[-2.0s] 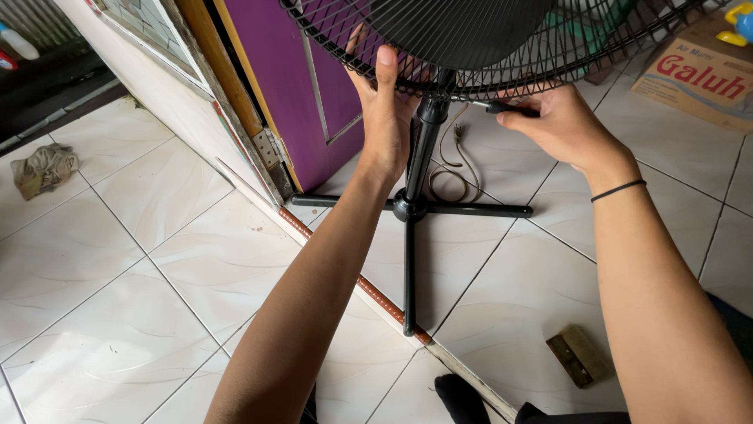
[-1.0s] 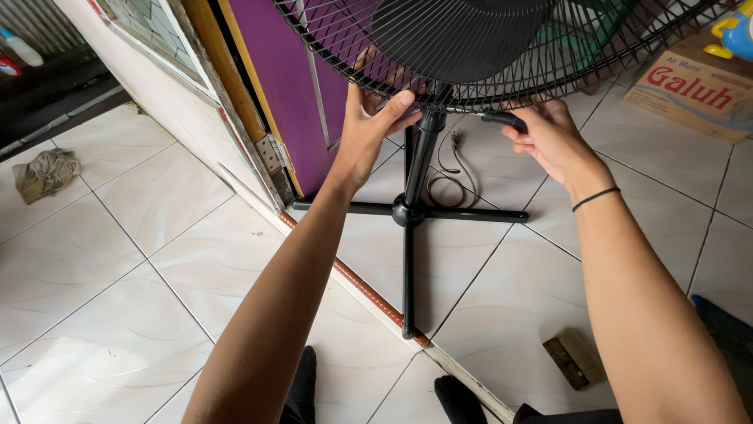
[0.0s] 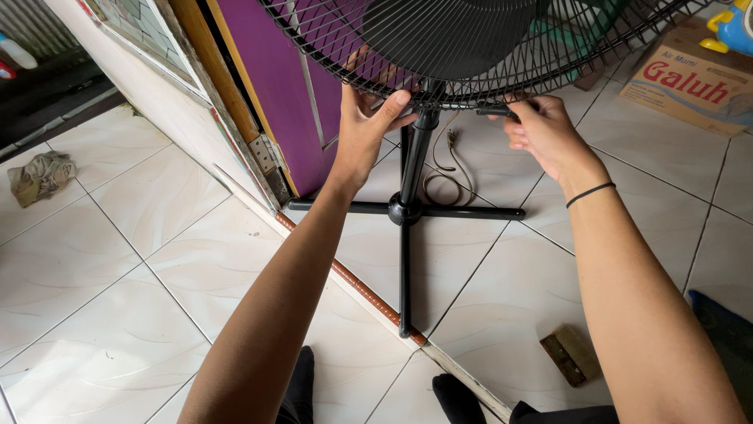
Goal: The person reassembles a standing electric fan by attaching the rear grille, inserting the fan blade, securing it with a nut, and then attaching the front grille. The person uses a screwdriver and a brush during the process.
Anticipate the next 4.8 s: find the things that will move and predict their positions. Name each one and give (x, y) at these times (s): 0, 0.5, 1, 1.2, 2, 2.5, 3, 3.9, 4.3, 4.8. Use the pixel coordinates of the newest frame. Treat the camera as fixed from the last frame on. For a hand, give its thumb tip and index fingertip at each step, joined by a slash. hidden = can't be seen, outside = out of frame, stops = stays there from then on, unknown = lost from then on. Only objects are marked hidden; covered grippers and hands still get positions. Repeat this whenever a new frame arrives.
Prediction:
left hand: (404, 92)/(373, 55) (404, 92)/(375, 56) (405, 93)/(375, 57) (399, 102)/(379, 63) (375, 90)/(383, 77) (414, 122)/(404, 96) (431, 120)/(419, 108) (412, 108)/(393, 71) (393, 75)/(373, 47) (397, 78)/(372, 48)
right hand: (505, 99)/(509, 118) (503, 101)/(503, 121) (505, 102)/(518, 114) (508, 110)/(512, 110) (508, 112)/(503, 115) (501, 106)/(520, 113) (501, 105)/(509, 113) (509, 98)/(514, 104) (510, 91)/(505, 114) (510, 97)/(511, 98)

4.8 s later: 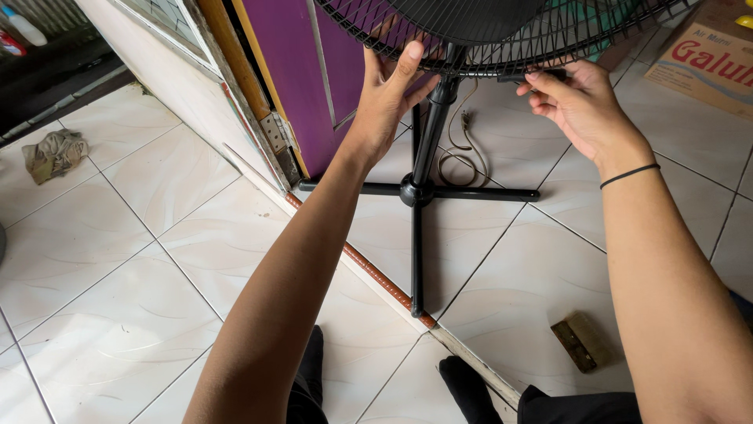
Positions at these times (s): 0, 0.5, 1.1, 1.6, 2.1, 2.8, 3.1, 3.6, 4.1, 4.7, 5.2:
left hand: (414, 53)/(388, 23) (415, 55)/(386, 24) (415, 55)/(386, 26) (413, 55)/(386, 30) (409, 54)/(386, 28) (360, 48)/(371, 24) (385, 65)/(396, 65) (412, 70)/(416, 76) (414, 75)/(420, 77) stops
right hand: (533, 76)/(534, 77) (526, 75)/(537, 88) (525, 72)/(533, 93) (521, 89)/(521, 86) (522, 76)/(525, 96) (529, 80)/(534, 97) (523, 84)/(536, 93) (528, 76)/(528, 98) (525, 88)/(523, 89) (523, 93)/(525, 96) (529, 82)/(533, 105)

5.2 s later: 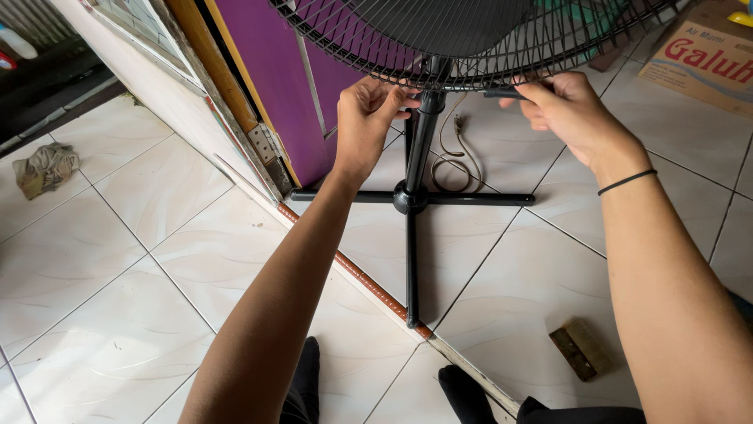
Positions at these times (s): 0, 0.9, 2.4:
left hand: (401, 84)/(407, 88) (400, 83)/(399, 70) (396, 87)/(401, 83)
right hand: (516, 87)/(521, 109) (506, 98)/(509, 99) (499, 108)/(503, 95)

